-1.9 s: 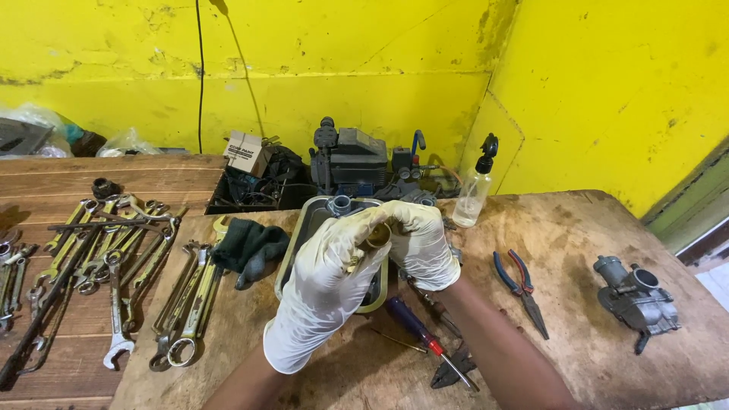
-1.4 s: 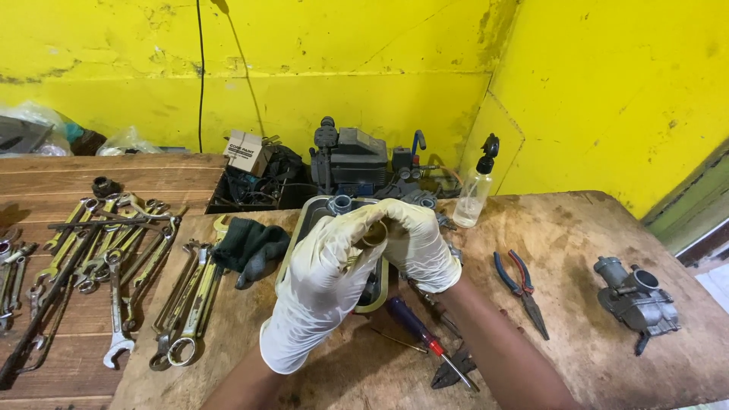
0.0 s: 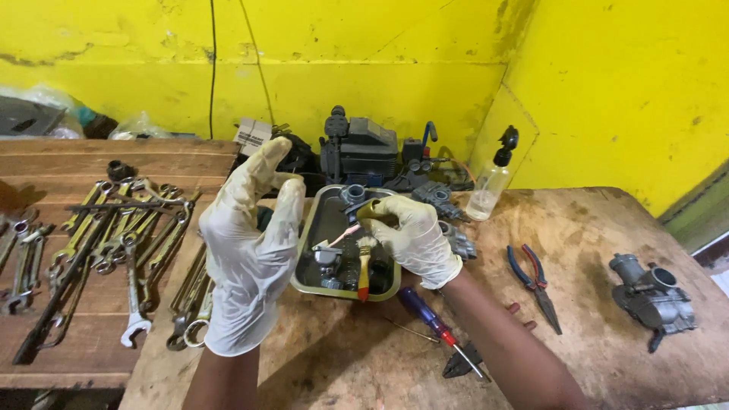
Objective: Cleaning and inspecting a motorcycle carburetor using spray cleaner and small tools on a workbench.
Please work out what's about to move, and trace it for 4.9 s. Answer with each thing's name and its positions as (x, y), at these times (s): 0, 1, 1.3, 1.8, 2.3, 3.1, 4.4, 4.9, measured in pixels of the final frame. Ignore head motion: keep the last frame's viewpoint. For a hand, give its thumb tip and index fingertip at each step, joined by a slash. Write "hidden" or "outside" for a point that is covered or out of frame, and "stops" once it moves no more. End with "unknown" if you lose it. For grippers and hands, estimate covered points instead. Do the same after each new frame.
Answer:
brass cylindrical throttle slide: (368, 212) hidden hidden hidden hidden hidden hidden (331, 233)
left hand: (290, 181)/(275, 141) (320, 178)/(302, 145) (333, 161)/(359, 155) (293, 159)/(347, 124) (298, 164)/(377, 130) (306, 246)/(325, 177) (310, 152)/(369, 148) (272, 139)/(294, 119)
right hand: (362, 219)/(364, 211) (346, 239)/(329, 230) (351, 209)/(347, 210) (322, 194)/(331, 199) (334, 184)/(352, 185) (330, 226)/(342, 172) (378, 193)/(379, 154) (368, 215)/(357, 204)

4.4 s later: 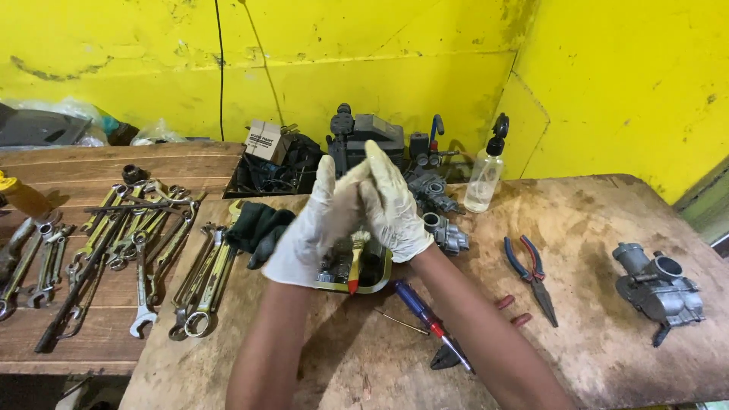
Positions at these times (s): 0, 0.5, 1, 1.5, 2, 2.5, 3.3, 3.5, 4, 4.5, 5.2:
silver carburetor float bowl: (318, 250) (318, 250) (318, 250) (318, 250) (315, 247) (320, 232) (330, 200) (330, 198) (320, 196) (314, 196) (322, 197)
clear spray bottle with black trigger: (486, 172) (486, 172) (486, 172) (486, 172) (486, 172) (486, 172) (486, 172) (486, 172) (486, 172) (493, 176) (440, 294)
left hand: (289, 147)/(355, 141) (248, 135)/(278, 116) (257, 112)/(265, 108) (254, 114)/(259, 113) (244, 120)/(258, 105) (240, 137)/(253, 117) (344, 240)/(318, 171) (341, 231)/(331, 178) (326, 222)/(323, 181) (327, 226)/(326, 185) (332, 226)/(332, 185)
right hand: (366, 186)/(367, 147) (364, 209)/(353, 198) (362, 236)/(355, 236) (364, 230)/(349, 228) (329, 253)/(327, 242) (341, 232)/(336, 225) (344, 198)/(340, 197) (345, 198)/(341, 197) (478, 132)/(528, 96) (501, 131)/(504, 116) (442, 215)/(427, 224)

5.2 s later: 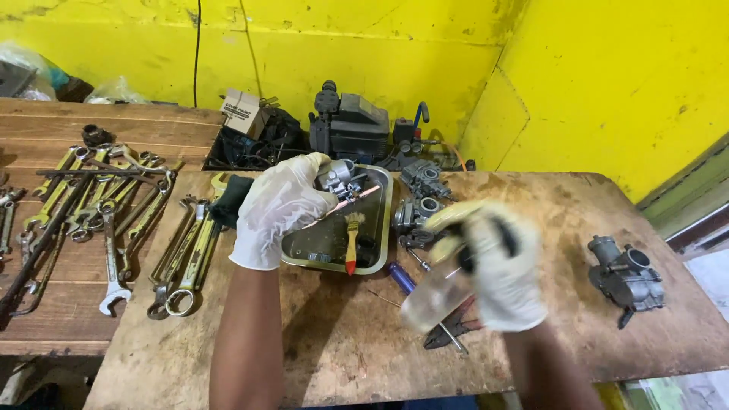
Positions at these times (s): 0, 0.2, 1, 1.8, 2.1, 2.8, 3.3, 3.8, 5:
silver carburetor float bowl: (334, 175) (332, 169) (335, 166) (339, 171) (343, 171) (354, 177) (348, 181) (349, 185) (354, 184)
clear spray bottle with black trigger: (450, 279) (400, 294) (388, 290) (385, 290) (381, 289) (382, 282) (385, 286) (380, 283) (378, 277)
left hand: (335, 207)/(334, 165) (331, 199)/(334, 156) (325, 196)/(338, 146) (322, 198)/(342, 151) (325, 190)/(349, 148) (335, 198)/(368, 156) (334, 202)/(366, 164) (348, 205)/(377, 170) (328, 188)/(361, 164)
right hand: (463, 202)/(444, 210) (359, 255)/(370, 240) (351, 251)/(368, 240) (358, 234)/(365, 232) (357, 241)/(364, 240) (365, 223)/(371, 219) (371, 231)/(375, 243) (357, 231)/(370, 228) (361, 217)/(371, 231)

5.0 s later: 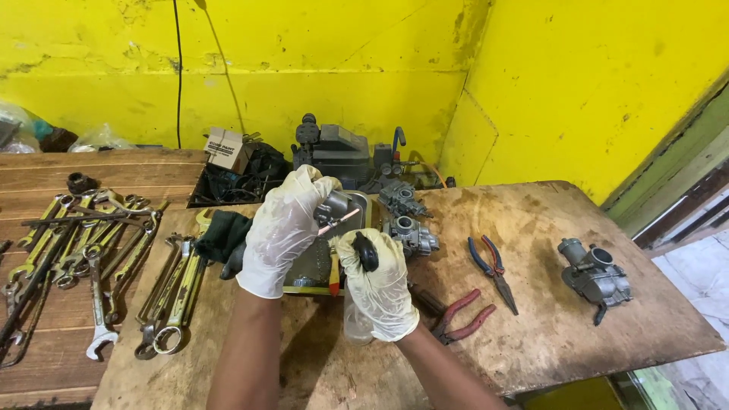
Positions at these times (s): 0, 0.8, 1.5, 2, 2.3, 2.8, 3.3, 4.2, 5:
silver carburetor float bowl: (331, 207) (336, 207) (331, 194) (321, 185) (327, 185) (338, 193) (345, 195) (328, 196) (326, 198)
left hand: (307, 213)/(336, 188) (319, 221)/(338, 189) (338, 220)/(333, 174) (329, 194)/(316, 159) (333, 193)/(324, 158) (342, 203)/(338, 164) (347, 205)/(346, 168) (351, 221)/(335, 175) (350, 221)/(338, 174)
right hand: (338, 237)/(349, 249) (333, 245)/(348, 258) (318, 250)/(339, 257) (312, 247)/(334, 252) (310, 251)/(329, 250) (318, 251)/(336, 255) (317, 248)/(335, 255) (329, 244)/(344, 251) (321, 243)/(331, 243)

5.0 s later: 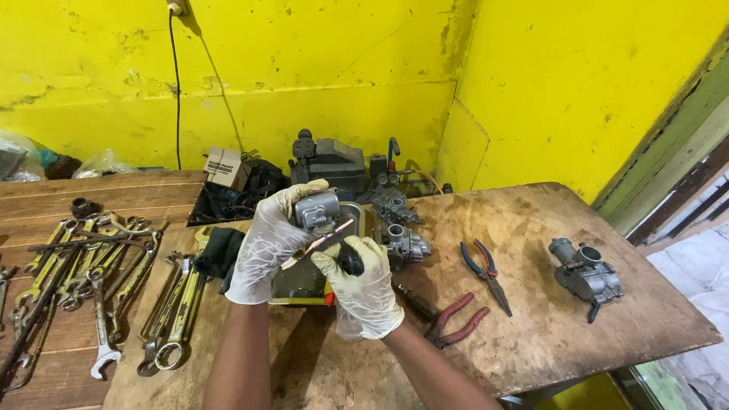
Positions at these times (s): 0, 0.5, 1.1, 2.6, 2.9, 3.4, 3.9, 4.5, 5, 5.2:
silver carburetor float bowl: (318, 211) (318, 212) (308, 218) (335, 226) (333, 224) (325, 223) (320, 226) (318, 216) (321, 202) (326, 205)
left hand: (342, 232)/(328, 187) (339, 234)/(326, 190) (330, 246)/(326, 203) (336, 240)/(349, 208) (340, 244)/(351, 206) (339, 248)/(337, 197) (327, 248)/(331, 209) (320, 244)/(335, 195) (301, 222)/(315, 166) (306, 229)/(326, 175)
right hand: (315, 254)/(324, 253) (324, 252)/(342, 264) (317, 260)/(329, 258) (325, 251)/(342, 261) (322, 249)/(333, 253) (317, 254)/(330, 250) (322, 259)/(330, 261) (326, 259)/(340, 263) (316, 256)/(332, 258) (315, 256)/(330, 256)

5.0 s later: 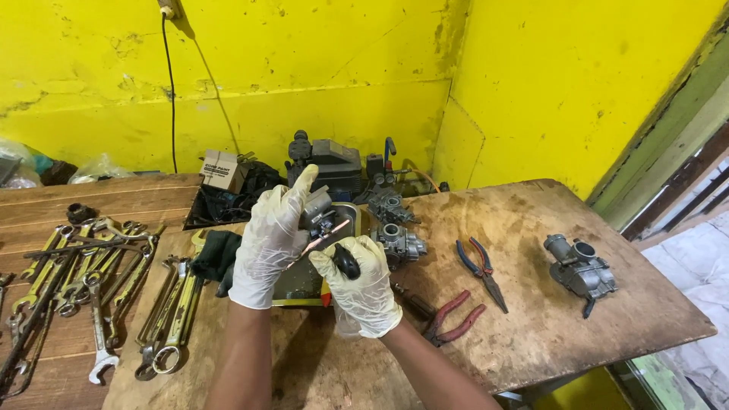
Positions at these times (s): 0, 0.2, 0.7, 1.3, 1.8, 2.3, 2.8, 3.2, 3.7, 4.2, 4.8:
silver carburetor float bowl: (316, 203) (321, 206) (333, 213) (337, 216) (338, 215) (337, 213) (336, 213) (337, 213) (331, 210) (326, 209) (306, 200)
clear spray bottle with black trigger: (346, 296) (347, 296) (352, 296) (360, 293) (347, 298) (348, 297) (359, 295) (363, 293) (353, 298) stops
left hand: (297, 223)/(309, 167) (302, 229)/(320, 175) (317, 235)/(334, 188) (316, 242)/(337, 188) (315, 241)/(335, 181) (321, 246)/(333, 180) (323, 234)/(335, 183) (328, 234)/(340, 185) (348, 234)/(340, 178) (343, 233)/(327, 172) (319, 222)/(302, 170)
right hand: (311, 257)/(327, 258) (310, 257)/(325, 256) (326, 249)/(346, 260) (337, 237)/(356, 250) (312, 256)/(329, 259) (312, 255)/(331, 260) (335, 244)/(353, 252) (347, 241)/(363, 253) (327, 254)/(344, 264) (322, 260)/(336, 263) (320, 278)/(338, 233)

